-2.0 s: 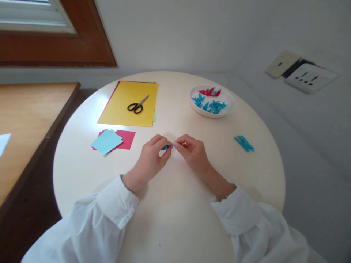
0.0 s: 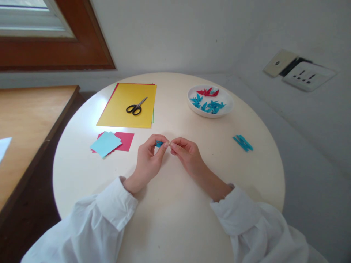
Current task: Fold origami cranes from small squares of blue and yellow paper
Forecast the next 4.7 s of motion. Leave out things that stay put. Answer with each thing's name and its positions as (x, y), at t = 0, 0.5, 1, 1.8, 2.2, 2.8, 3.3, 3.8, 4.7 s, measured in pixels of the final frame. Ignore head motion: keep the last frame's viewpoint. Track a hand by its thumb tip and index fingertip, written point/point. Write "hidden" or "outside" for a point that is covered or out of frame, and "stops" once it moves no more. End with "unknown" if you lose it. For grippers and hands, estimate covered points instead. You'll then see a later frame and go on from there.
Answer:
small blue origami crane: (161, 144) (163, 142) (163, 143) (170, 140) (170, 140) (170, 140) (169, 141) (168, 142) (172, 141)
left hand: (169, 143)/(168, 144) (171, 142)/(170, 146) (171, 142)/(170, 144) (169, 141)/(166, 134) (171, 143)/(167, 142) (171, 144)/(168, 143) (172, 145)/(172, 145) (164, 146)/(170, 147) (170, 148)/(175, 144)
right hand: (170, 145)/(171, 147) (167, 148)/(170, 146) (165, 151)/(167, 146) (171, 145)/(173, 142) stops

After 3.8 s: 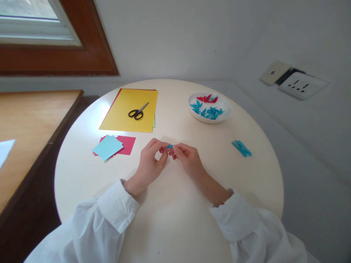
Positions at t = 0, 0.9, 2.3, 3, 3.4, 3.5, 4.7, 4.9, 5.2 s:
left hand: (165, 151)/(171, 151) (170, 152)/(176, 149) (169, 151)/(176, 147) (167, 149)/(172, 150) (165, 146)/(167, 150) (165, 145)/(166, 150) (171, 147)/(165, 159) (169, 145)/(164, 154) (170, 146)/(168, 154)
right hand: (171, 147)/(170, 154) (172, 148)/(172, 146) (173, 151)/(173, 148) (172, 150)/(173, 152) (172, 153)/(175, 159) (173, 153)/(175, 158) (175, 150)/(179, 160) (175, 147)/(179, 156) (178, 143)/(179, 150)

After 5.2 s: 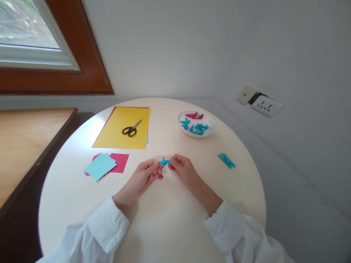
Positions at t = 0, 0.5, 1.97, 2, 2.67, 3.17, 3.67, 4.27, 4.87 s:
small blue origami crane: (164, 162) (172, 152) (189, 145) stops
black-handled scissors: (132, 129) (132, 129) (132, 129) (132, 129) (134, 128) (135, 128) (135, 125) (155, 121) (157, 123)
left hand: (161, 162)/(160, 170) (159, 160)/(158, 165) (149, 151)/(145, 165) (147, 150)/(143, 164) (137, 130)/(133, 124) (138, 132)/(132, 127) (138, 128)/(133, 124) (158, 124)/(151, 116) (164, 125)/(155, 119)
right hand: (168, 159)/(170, 166) (177, 149)/(177, 156) (206, 139)/(201, 143) (206, 140)/(201, 143) (191, 146)/(188, 152) (189, 146)/(186, 152) (188, 147)/(186, 153) stops

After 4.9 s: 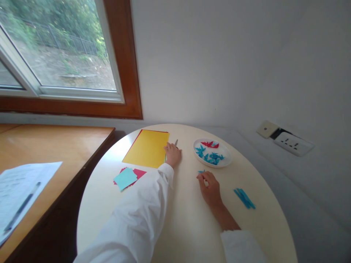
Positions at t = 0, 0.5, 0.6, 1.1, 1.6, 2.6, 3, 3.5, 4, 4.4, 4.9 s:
large yellow paper sheet: (149, 148) (149, 148) (149, 148) (149, 149) (145, 126) (166, 182) (173, 192) (174, 200) (174, 200) (180, 207) (181, 215)
left hand: (180, 149)/(173, 143) (164, 173)/(159, 154) (164, 172)/(160, 157) (159, 166)/(159, 165) (133, 115)/(136, 118) (184, 223)/(181, 208) (155, 223)/(166, 199) (150, 214)/(156, 191) (144, 213)/(148, 192) (149, 243)/(166, 225) outside
right hand: (200, 174)/(197, 180) (198, 175)/(196, 180) (199, 175)/(197, 180) (199, 175)/(197, 181) (199, 175)/(197, 180) (191, 202)/(188, 201) (199, 215)/(196, 216) (205, 225)/(203, 227) (205, 225)/(204, 226) (216, 231)/(209, 223) (202, 198)/(206, 202)

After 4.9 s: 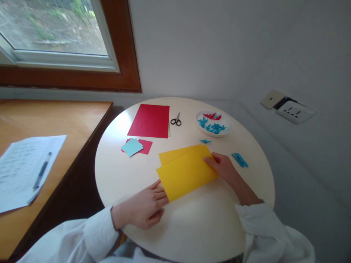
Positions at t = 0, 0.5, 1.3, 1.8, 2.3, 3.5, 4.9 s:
large yellow paper sheet: (186, 172) (184, 168) (184, 165) stops
left hand: (164, 213)/(180, 205) (166, 208)/(179, 195) (166, 191)/(170, 191) (184, 194)/(192, 179) (182, 192)/(191, 178) stops
right hand: (204, 159)/(207, 163) (202, 156)/(207, 161) (201, 153)/(204, 158) (200, 153)/(204, 158) (200, 153)/(204, 158) (202, 151)/(201, 153) (202, 152)/(198, 151)

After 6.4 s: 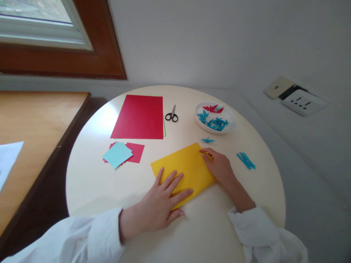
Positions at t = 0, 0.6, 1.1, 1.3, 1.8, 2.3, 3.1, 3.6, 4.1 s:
left hand: (184, 212)/(193, 191) (187, 219)/(193, 192) (189, 221)/(194, 194) (187, 220)/(195, 195) (187, 222)/(195, 197) (187, 219)/(194, 194) (192, 216)/(195, 195) unknown
right hand: (204, 154)/(199, 152) (203, 155)/(199, 151) (204, 155)/(201, 150) (205, 155)/(201, 150) (197, 160)/(198, 155) (191, 163)/(199, 151) (189, 162)/(197, 149) unknown

